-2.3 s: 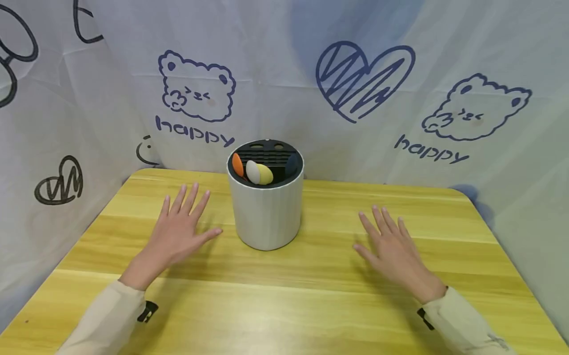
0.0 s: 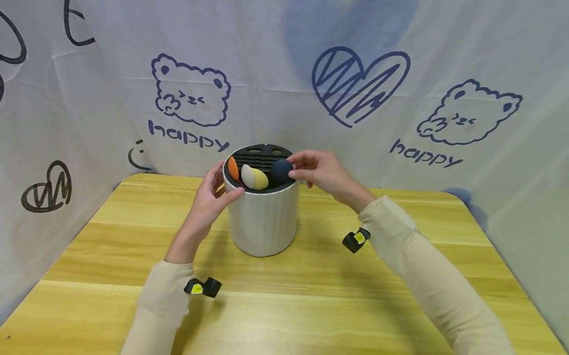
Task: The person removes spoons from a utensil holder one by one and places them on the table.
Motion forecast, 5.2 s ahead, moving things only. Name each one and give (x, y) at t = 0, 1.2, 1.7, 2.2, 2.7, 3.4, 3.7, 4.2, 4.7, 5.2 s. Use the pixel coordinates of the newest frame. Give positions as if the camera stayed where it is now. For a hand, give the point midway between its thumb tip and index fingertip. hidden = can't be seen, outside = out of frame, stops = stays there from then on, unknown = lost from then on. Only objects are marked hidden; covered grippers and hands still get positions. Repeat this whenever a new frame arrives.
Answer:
dark blue spoon: (281, 172) (288, 153) (285, 143) (292, 126) (302, 107) (321, 106) (317, 123) (318, 145) (319, 168) (317, 192)
right hand: (287, 169) (290, 151) (288, 140) (295, 120) (307, 102) (323, 101) (317, 123) (317, 146) (317, 166) (315, 189)

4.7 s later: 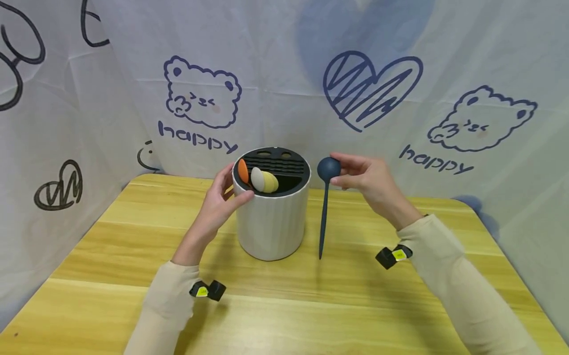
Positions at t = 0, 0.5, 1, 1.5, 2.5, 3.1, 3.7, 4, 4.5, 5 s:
dark blue spoon: (328, 171) (325, 195) (325, 213) (321, 226) (321, 239) stops
right hand: (326, 169) (323, 193) (323, 209) (320, 219) (318, 232) (316, 235) (318, 232) (326, 215) (330, 200) (319, 193)

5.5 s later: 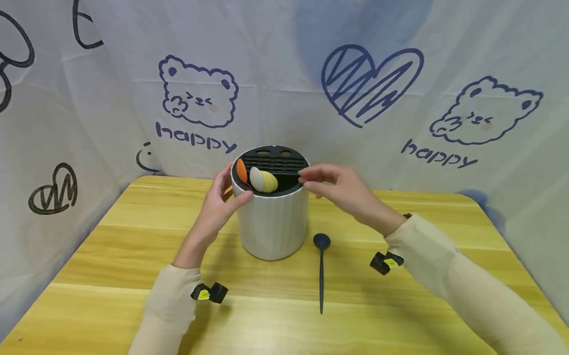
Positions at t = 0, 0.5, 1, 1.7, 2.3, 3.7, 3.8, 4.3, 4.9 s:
yellow spoon: (273, 182) (273, 182) (271, 183) (274, 181) (277, 174) (288, 147) (289, 143) (298, 126) (306, 121)
right hand: (299, 180) (277, 179) (271, 182) (273, 182) (278, 171) (291, 147) (294, 142) (303, 126) (309, 125)

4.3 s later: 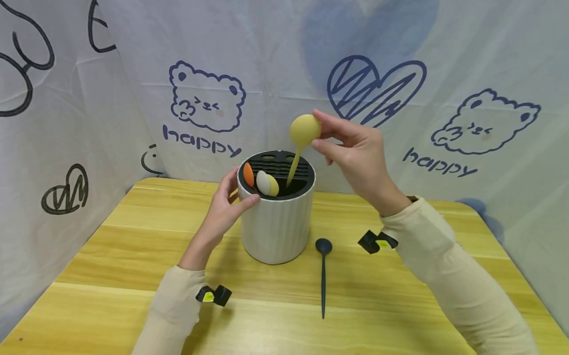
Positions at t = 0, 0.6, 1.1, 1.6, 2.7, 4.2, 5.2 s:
yellow spoon: (305, 131) (313, 127) (318, 139) (304, 194) (310, 220) (333, 222) (346, 230)
right hand: (311, 132) (318, 130) (322, 144) (309, 191) (310, 217) (332, 219) (343, 226)

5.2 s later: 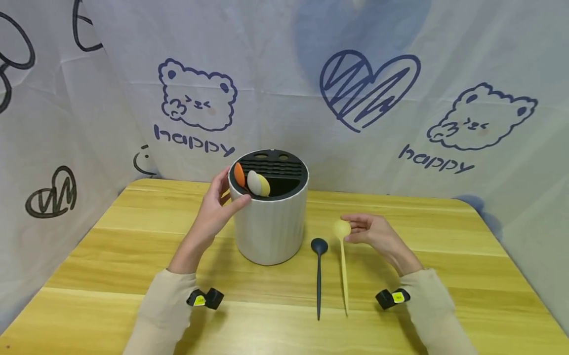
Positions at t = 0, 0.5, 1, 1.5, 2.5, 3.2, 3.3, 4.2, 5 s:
yellow spoon: (341, 230) (338, 236) (338, 242) (338, 245) stops
right hand: (338, 225) (336, 231) (335, 236) (334, 238) (335, 239) (339, 226) (341, 222) (328, 212) (310, 199)

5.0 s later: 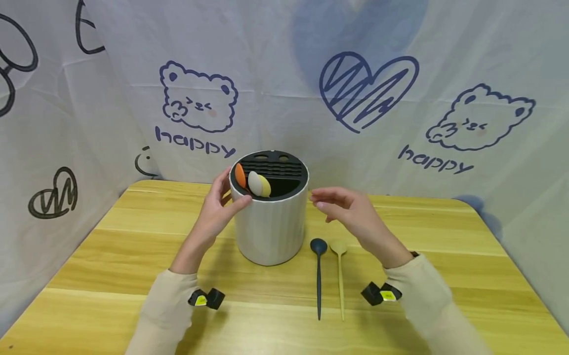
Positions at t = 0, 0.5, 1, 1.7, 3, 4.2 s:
yellow spoon: (266, 186) (266, 186) (265, 186) (266, 185) (266, 181) (276, 141)
right hand: (311, 199) (281, 180) (264, 180) (265, 185) (268, 180) (279, 141)

